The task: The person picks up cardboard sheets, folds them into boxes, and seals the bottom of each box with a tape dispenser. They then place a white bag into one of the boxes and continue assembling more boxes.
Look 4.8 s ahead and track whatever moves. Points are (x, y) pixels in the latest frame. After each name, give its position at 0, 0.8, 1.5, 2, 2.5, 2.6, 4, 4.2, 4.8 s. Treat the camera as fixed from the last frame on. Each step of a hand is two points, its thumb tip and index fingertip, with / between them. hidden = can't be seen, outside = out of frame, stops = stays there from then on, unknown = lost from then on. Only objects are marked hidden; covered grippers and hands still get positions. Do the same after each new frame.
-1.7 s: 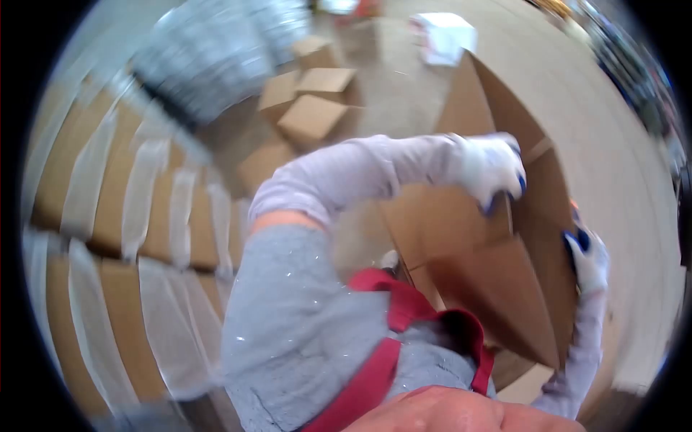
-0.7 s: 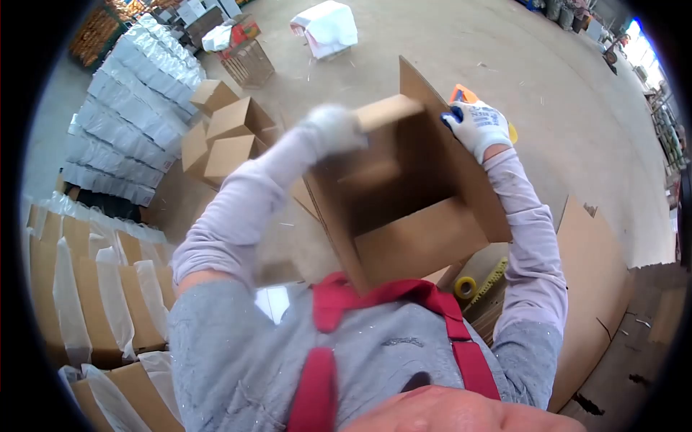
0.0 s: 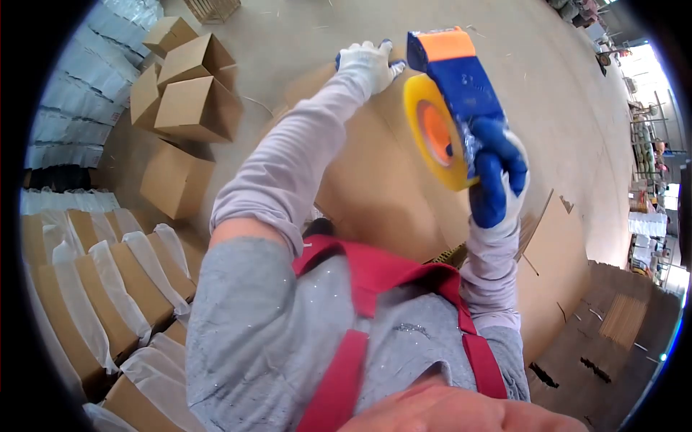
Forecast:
blue and orange tape dispenser: (450, 103) (407, 135) (418, 158) (452, 277) (451, 277) (455, 257) (585, 214) (521, 174) (539, 130)
brown cardboard box: (384, 173) (375, 147) (389, 173) (401, 183) (392, 169) (390, 159) (313, 42) stops
left hand: (397, 62)/(381, 46) (379, 84)/(389, 100) (386, 62)/(366, 62) (449, 192)/(463, 165) (350, 76)/(326, 68) (324, 81)/(300, 81) (408, 112)/(421, 95) (408, 130)/(424, 105) (397, 237)/(383, 207)
right hand: (468, 154)/(464, 126) (438, 182)/(429, 160) (444, 195)/(435, 174) (455, 296)/(453, 282) (448, 266)/(447, 260) (439, 242)/(439, 233) (585, 234)/(584, 218) (508, 202)/(513, 183) (519, 149)/(522, 130)

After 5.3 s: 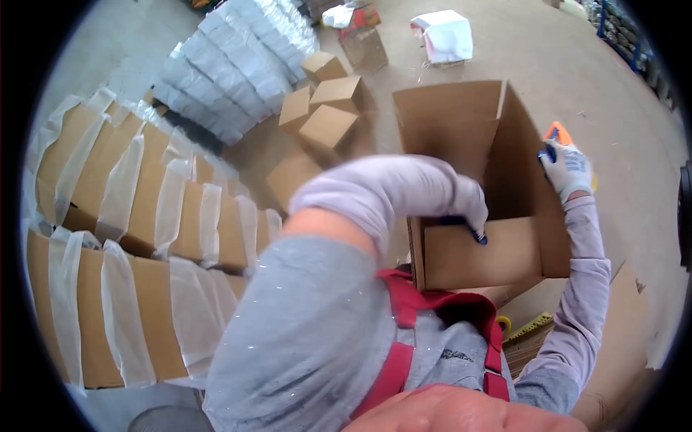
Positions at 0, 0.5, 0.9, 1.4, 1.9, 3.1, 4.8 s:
blue and orange tape dispenser: (560, 143) (552, 141) (513, 153) (477, 163) (475, 162) (494, 315) (470, 339)
brown cardboard box: (481, 189) (467, 193) (461, 200) (458, 193) (456, 172) (471, 213) (398, 108)
left hand: (483, 250)/(473, 238) (462, 171)/(456, 159) (488, 116)/(476, 96) (473, 99)/(468, 100) (464, 140)/(471, 143) (514, 245)/(534, 224) (491, 185)/(498, 174)
right hand: (544, 154)/(548, 143) (523, 155)/(529, 144) (500, 182)/(497, 163) (488, 196)/(487, 179) (487, 195)/(485, 177) (496, 330)/(499, 318) (489, 351)/(492, 357)

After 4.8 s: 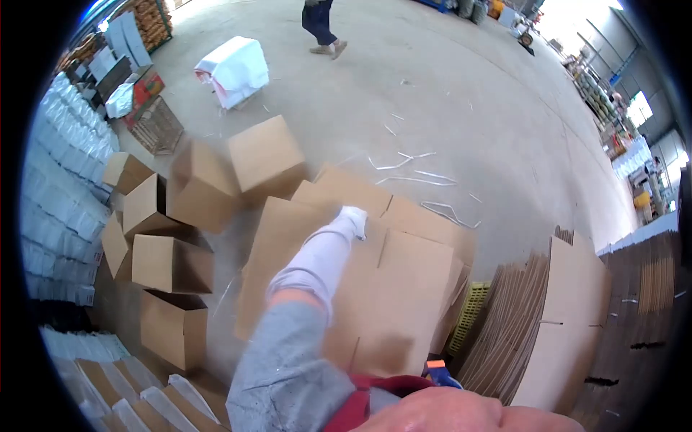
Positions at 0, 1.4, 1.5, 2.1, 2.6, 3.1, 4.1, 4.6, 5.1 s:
blue and orange tape dispenser: (439, 374) (494, 241) (508, 227) (480, 235) (474, 231) stops
brown cardboard box: (351, 283) (400, 305) (411, 334) (381, 310) (384, 325) (373, 316) (369, 313) (371, 312) (372, 318)
left hand: (363, 242)/(361, 221) (358, 352)/(358, 332) outside/(375, 421) (412, 352)/(392, 332) (336, 244)/(290, 197) (340, 252)/(294, 203) unknown
right hand: (464, 371)/(470, 371) (485, 268)/(491, 246) (492, 256)/(495, 230) (462, 269)/(464, 241) stops

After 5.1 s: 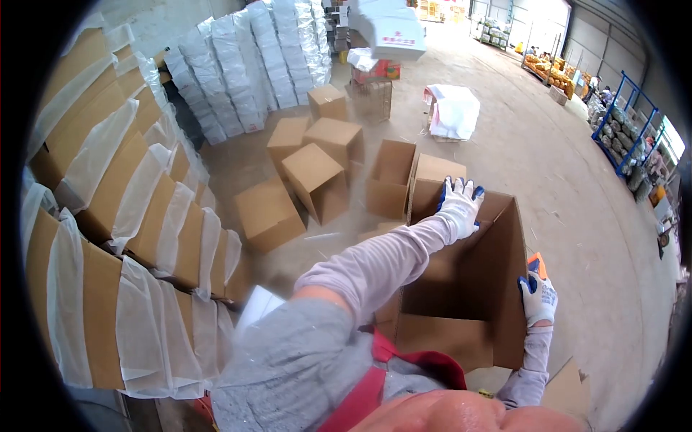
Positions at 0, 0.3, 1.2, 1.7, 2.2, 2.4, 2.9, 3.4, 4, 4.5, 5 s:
blue and orange tape dispenser: (536, 268) (536, 269) (541, 273) (548, 286) (542, 281) (544, 283) (538, 288) (509, 285) (476, 270) (475, 279) (472, 267)
brown cardboard box: (460, 275) (462, 278) (467, 278) (473, 292) (463, 281) (466, 290) (450, 301) (453, 300) (444, 285) (450, 272) (430, 306)
left hand: (476, 225)/(479, 188) (476, 225)/(479, 188) (475, 224)/(480, 187) (478, 226)/(488, 190) (469, 222)/(477, 185) (473, 218)/(482, 186) (445, 265)/(453, 253) (464, 215)/(463, 197) (471, 207)/(469, 201) (475, 242)/(471, 256) (437, 221)/(431, 221)
right hand: (521, 281)/(530, 274) (521, 280)/(529, 274) (521, 279)/(526, 278) (528, 275)/(530, 276) (519, 278)/(520, 279) (520, 276)/(522, 272) (504, 280)/(513, 284) (484, 297)/(485, 288) (473, 302)/(477, 287) (479, 312)/(480, 298) (482, 285)/(482, 272)

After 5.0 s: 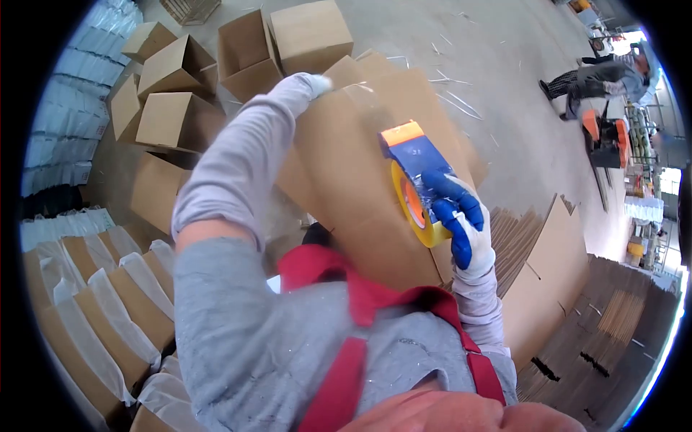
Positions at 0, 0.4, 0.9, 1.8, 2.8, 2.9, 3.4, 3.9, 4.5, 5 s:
blue and orange tape dispenser: (415, 178) (451, 261) (448, 312) (362, 214) (565, 226) (540, 208) (543, 149) (523, 144) (460, 149) (486, 155)
brown cardboard box: (373, 184) (402, 197) (399, 192) outside stops
brown cardboard box: hidden hidden hidden (382, 129) (422, 143) (418, 167) (446, 194) (418, 168) (389, 192) (400, 180)
left hand: (327, 84)/(320, 85) (392, 84)/(369, 77) (460, 284)/(481, 267) (345, 53)/(342, 32) (408, 154)/(422, 134) (401, 176)/(414, 157) (406, 307)/(385, 278) (407, 228)/(397, 206) (388, 119)/(370, 97) (425, 77)/(408, 62)
right hand: (443, 208)/(433, 178) (473, 302)/(470, 278) (453, 299)/(449, 286) (371, 233)/(366, 222) (572, 241)/(565, 222) (547, 227)/(543, 209) (521, 171)/(526, 152) (506, 161)/(512, 143) (432, 174)/(431, 159) (482, 215)/(486, 190)

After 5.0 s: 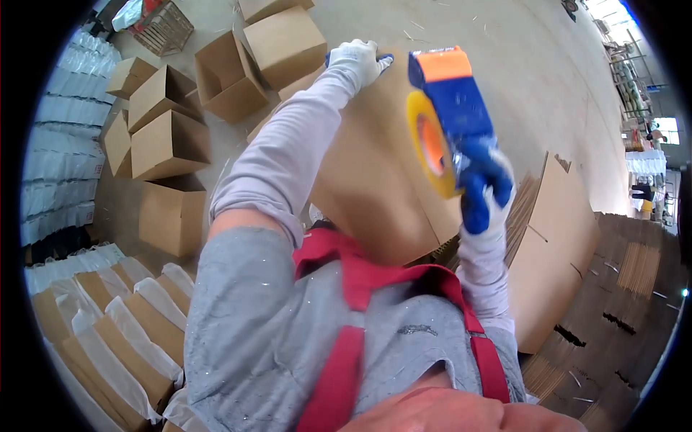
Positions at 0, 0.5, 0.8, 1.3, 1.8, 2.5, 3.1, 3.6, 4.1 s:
blue and orange tape dispenser: (448, 113) (405, 142) (402, 139) (403, 143) (456, 281) (447, 284) (362, 205) (413, 277) (536, 245)
brown cardboard box: (384, 162) (380, 150) (380, 150) (370, 158) (396, 183) (397, 168) (203, 50) stops
brown cardboard box: hidden hidden hidden hidden hidden hidden (380, 124) (394, 147) (448, 156)
left hand: (389, 60)/(371, 49) (391, 96)/(377, 117) (378, 109)/(380, 103) (323, 66)/(311, 61) (391, 72)/(373, 53) (364, 98)/(350, 69) (342, 70)/(342, 51) (392, 125)/(400, 103) (378, 111)/(392, 94)
right hand: (457, 173)/(455, 147) (426, 189)/(418, 170) (428, 184)/(418, 163) (427, 161)/(415, 141) (466, 308)/(464, 295) (438, 270)/(438, 266) (367, 220)/(361, 211) (413, 280)/(413, 273) (538, 255)/(540, 242)

